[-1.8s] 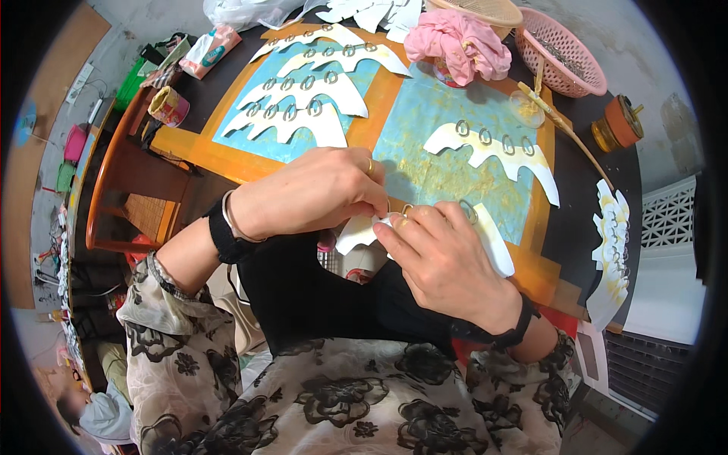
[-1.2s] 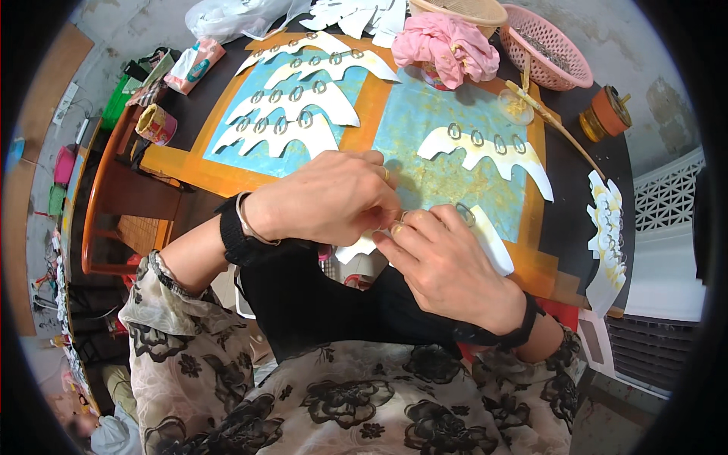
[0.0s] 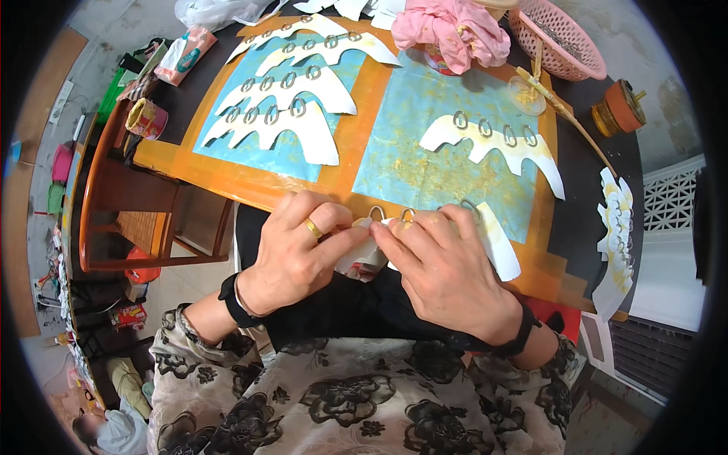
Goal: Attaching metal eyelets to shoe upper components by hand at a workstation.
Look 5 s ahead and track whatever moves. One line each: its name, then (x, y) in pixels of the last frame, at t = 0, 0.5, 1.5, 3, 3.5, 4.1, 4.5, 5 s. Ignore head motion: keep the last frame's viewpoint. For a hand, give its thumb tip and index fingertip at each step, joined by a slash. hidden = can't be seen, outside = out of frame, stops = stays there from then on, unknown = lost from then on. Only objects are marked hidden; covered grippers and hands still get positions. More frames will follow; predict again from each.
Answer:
white scalloped shoe upper piece with metal rings: (423, 227) (423, 228) (422, 227) (420, 230) (422, 231) (411, 237) (413, 236) (419, 236)
left hand: (337, 246)/(362, 228) (343, 223)/(333, 196) (361, 213)/(356, 198) (353, 223)/(348, 205) (354, 233)/(360, 223) (359, 255)/(376, 230) (362, 260)/(375, 235) (364, 248)/(378, 231)
right hand: (401, 266)/(385, 227) (401, 264)/(384, 224) (402, 263)/(387, 226) (399, 267)/(389, 232) (403, 270)/(387, 230) (418, 263)/(393, 224) (418, 251)/(391, 230) (405, 231)/(403, 225)

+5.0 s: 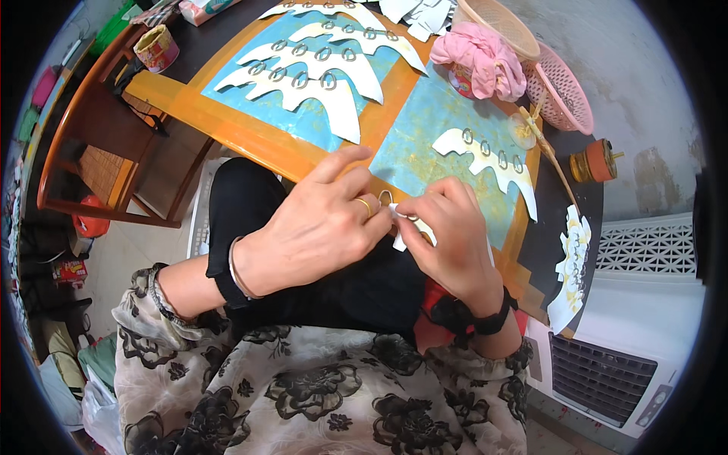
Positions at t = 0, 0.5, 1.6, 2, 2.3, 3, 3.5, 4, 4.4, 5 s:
white scalloped shoe upper piece with metal rings: (419, 226) (413, 227) (412, 221) (412, 223) (409, 225) (406, 223) (414, 227) (410, 213) (399, 208) (398, 203)
left hand: (363, 229)/(382, 214) (363, 215)/(374, 208) (371, 218)/(373, 204) (357, 215)/(370, 208) (356, 228)/(369, 217) (365, 248)/(372, 220) (371, 211)/(367, 192) (385, 200)/(385, 165) (359, 145)/(381, 157) (369, 145)/(374, 165)
right hand: (404, 220)/(406, 213) (400, 218)/(403, 214) (393, 210)/(398, 208) (392, 225)/(393, 225) (392, 238)/(392, 227) (389, 249)/(392, 224) (391, 220)/(400, 215) (389, 218)/(408, 207) (391, 219)/(409, 211) (399, 188)/(393, 187)

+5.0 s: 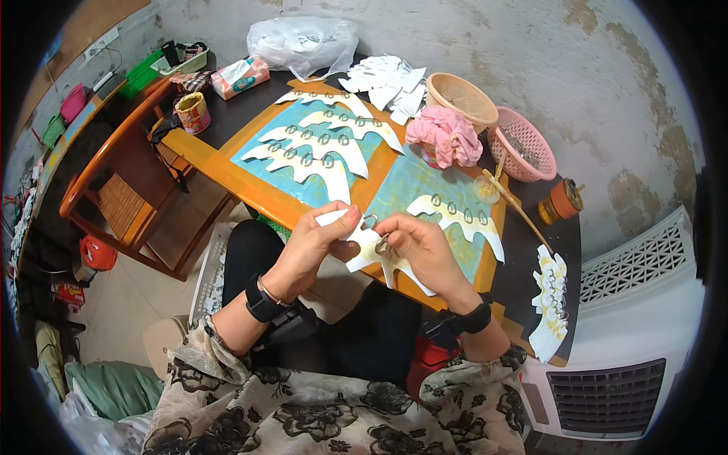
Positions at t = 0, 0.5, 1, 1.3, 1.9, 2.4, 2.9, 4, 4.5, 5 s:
white scalloped shoe upper piece with metal rings: (378, 251) (381, 240) (385, 240) (383, 241) (380, 247) (378, 248) (384, 255) (397, 260) (395, 262) (396, 266)
left hand: (355, 208)/(360, 224) (342, 208)/(359, 215) (361, 235)/(363, 219) (361, 233)/(364, 221) (366, 234)/(363, 223) (364, 232)/(351, 215) (372, 241)/(359, 222) (388, 256)/(395, 212) (383, 258)/(392, 203) (384, 258)/(385, 254)
right hand: (377, 239)/(374, 240) (381, 222)/(374, 228) (381, 210)/(378, 216) (376, 215)/(378, 219) (373, 222)/(370, 219) (377, 227)/(380, 220) (383, 240)/(385, 230) (395, 248)/(397, 245) (394, 250)/(396, 246) (392, 256)/(395, 253)

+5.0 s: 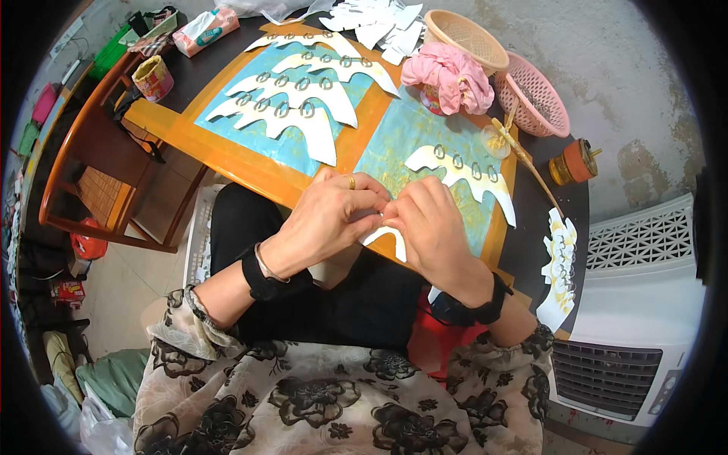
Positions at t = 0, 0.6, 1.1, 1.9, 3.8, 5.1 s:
left hand: (380, 222)/(381, 217) (381, 223)/(376, 218) (382, 222)/(378, 217) (379, 223)/(378, 218) (361, 209)/(380, 204) (359, 213)/(372, 189)
right hand: (390, 220)/(392, 217) (393, 216)/(392, 209) (408, 229)/(402, 217) (397, 219)/(390, 200) (387, 250)/(389, 226) (382, 260)/(384, 224)

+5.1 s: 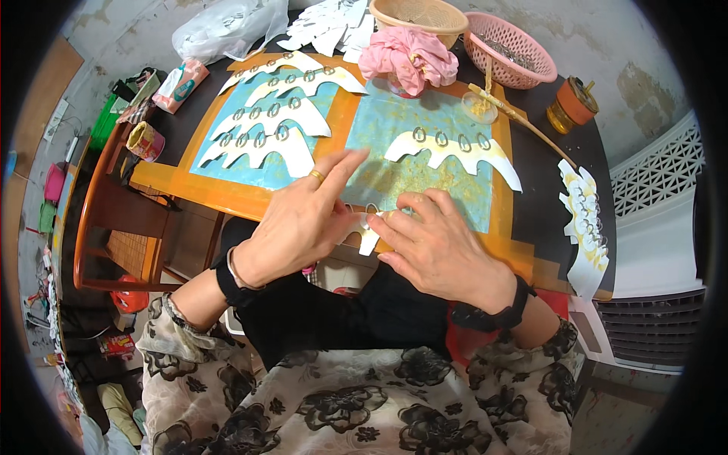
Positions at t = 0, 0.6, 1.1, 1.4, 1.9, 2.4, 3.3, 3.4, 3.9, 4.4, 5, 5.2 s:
left hand: (349, 217)/(355, 191) (361, 215)/(350, 212) (361, 215)/(351, 212) (362, 217)/(350, 210) (361, 217)/(350, 208) (355, 218)/(356, 208) (360, 229)/(368, 216) (361, 226)/(367, 216) (365, 225)/(367, 215) (353, 229)/(360, 224) (354, 247)/(361, 233) (356, 247)/(364, 239)
right hand: (383, 258)/(376, 222) (384, 259)/(379, 227) (386, 253)/(378, 222) (388, 254)/(375, 221) (389, 251)/(380, 220) (387, 244)/(382, 217) (389, 224)/(391, 219) (388, 223)/(391, 218) (388, 224)/(388, 217) (393, 231)/(388, 226) (398, 249)/(391, 231) (401, 254)/(394, 237)

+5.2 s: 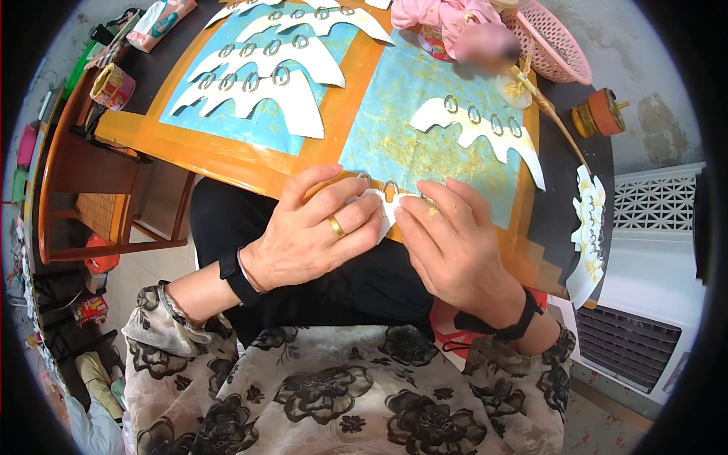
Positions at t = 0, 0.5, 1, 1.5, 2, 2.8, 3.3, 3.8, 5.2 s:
white scalloped shoe upper piece with metal rings: (399, 204) (398, 203) (400, 205) (401, 202) (405, 200) (392, 193) (381, 188) (369, 182) (404, 152)
left hand: (360, 224)/(373, 218) (353, 230)/(383, 216) (358, 228)/(380, 219) (356, 225)/(381, 208) (357, 232)/(375, 212) (316, 182)/(293, 142) (302, 160)/(306, 127) (292, 119)/(304, 99) (383, 163)/(387, 155)
right hand: (414, 239)/(409, 219) (408, 240)/(405, 221) (410, 241)/(409, 226) (413, 239)/(407, 218) (434, 218)/(443, 165) (408, 212)/(410, 173) (418, 199)/(410, 177) (429, 167)/(408, 136) (406, 150)/(410, 122)

